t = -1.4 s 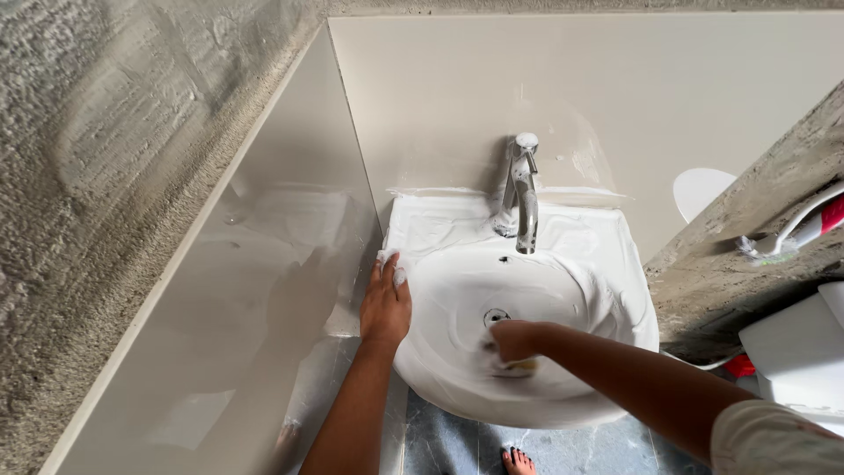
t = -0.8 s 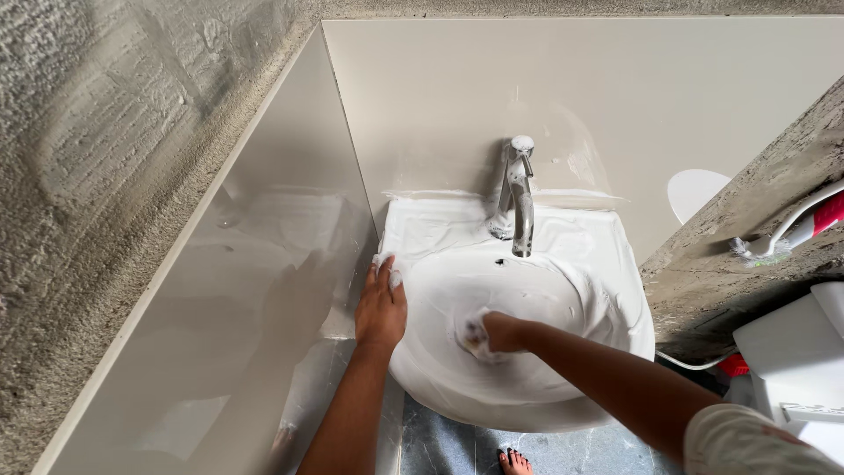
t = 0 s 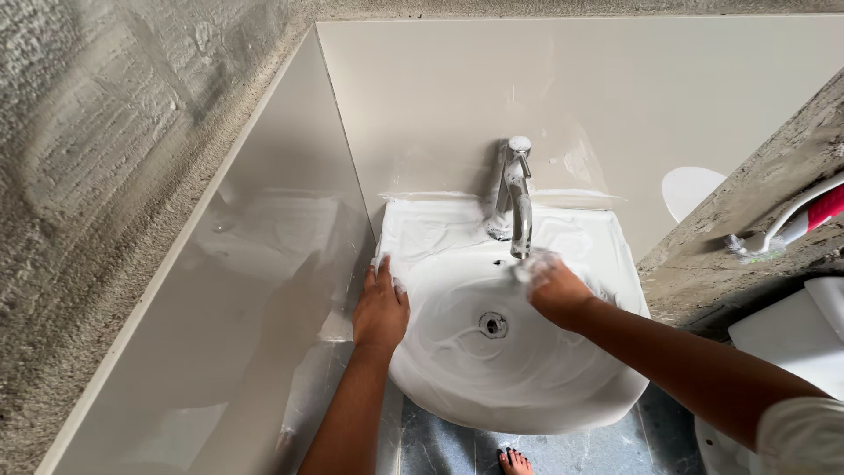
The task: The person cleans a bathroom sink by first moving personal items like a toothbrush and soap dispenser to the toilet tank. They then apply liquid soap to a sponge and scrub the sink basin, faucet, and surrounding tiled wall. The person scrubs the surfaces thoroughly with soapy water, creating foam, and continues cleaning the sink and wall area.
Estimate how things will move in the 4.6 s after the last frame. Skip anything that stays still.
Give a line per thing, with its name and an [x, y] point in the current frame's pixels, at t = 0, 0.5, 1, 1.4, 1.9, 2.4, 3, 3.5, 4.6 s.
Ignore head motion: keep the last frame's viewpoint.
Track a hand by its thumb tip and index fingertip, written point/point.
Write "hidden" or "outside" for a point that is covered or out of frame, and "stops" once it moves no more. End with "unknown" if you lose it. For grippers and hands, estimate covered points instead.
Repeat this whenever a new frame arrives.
soapy yellow sponge: [531, 269] [397, 370] [530, 427] [663, 245] [516, 145] [523, 192] [520, 193] [542, 279] [615, 273]
chrome bidet sprayer: hidden hidden hidden hidden hidden [653, 276] [653, 276] [653, 276] [626, 290]
left hand: [398, 287]/[383, 258] [397, 280]/[377, 252] [407, 302]/[370, 258] [409, 306]/[381, 265] [532, 247]/[509, 216] [539, 234]/[517, 223] [518, 226]/[501, 211] [531, 273]/[532, 274] [625, 274]/[603, 267]
right hand: [540, 286]/[536, 275] [413, 385]/[401, 374] [525, 445]/[521, 447] [650, 256]/[649, 218] [530, 127]/[510, 135] [519, 177]/[505, 176] [509, 213]/[516, 188] [619, 279]/[590, 257] [614, 300]/[608, 299]

